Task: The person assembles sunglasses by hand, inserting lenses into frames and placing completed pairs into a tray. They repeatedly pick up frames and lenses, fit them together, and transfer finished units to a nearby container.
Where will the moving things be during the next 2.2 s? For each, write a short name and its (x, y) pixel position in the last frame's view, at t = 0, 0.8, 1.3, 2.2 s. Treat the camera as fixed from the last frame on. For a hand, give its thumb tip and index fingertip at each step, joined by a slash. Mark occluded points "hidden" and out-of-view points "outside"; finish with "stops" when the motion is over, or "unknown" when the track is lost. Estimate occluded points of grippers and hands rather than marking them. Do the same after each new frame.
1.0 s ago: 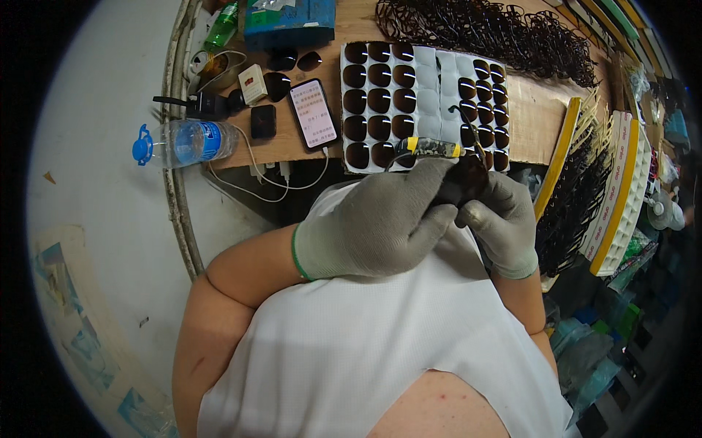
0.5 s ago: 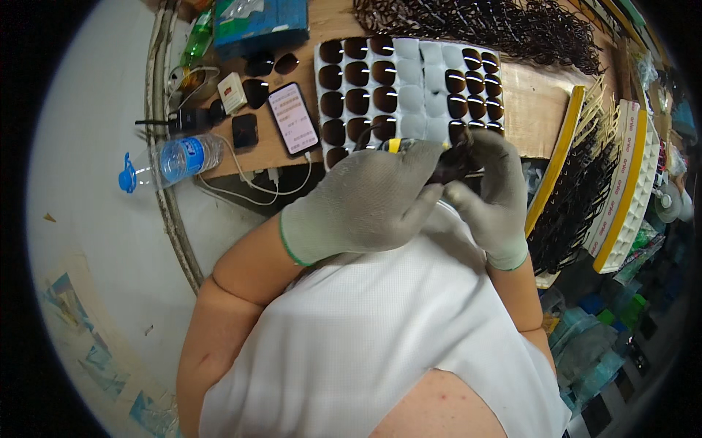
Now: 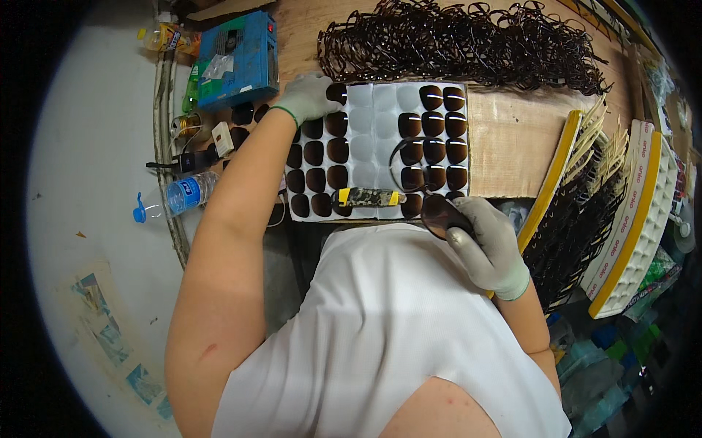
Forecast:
dark sunglasses frame: (430, 197) (343, 241) (322, 246) (291, 238)
brown tinted lens: (337, 93) (308, 238) (290, 243) (244, 251)
left hand: (335, 109)/(325, 85) (315, 231)/(329, 215) (301, 242)/(319, 238) (264, 245)/(285, 230)
right hand: (452, 233)/(456, 216) (345, 253)/(339, 229) (329, 254)/(324, 242) (295, 257)/(286, 229)

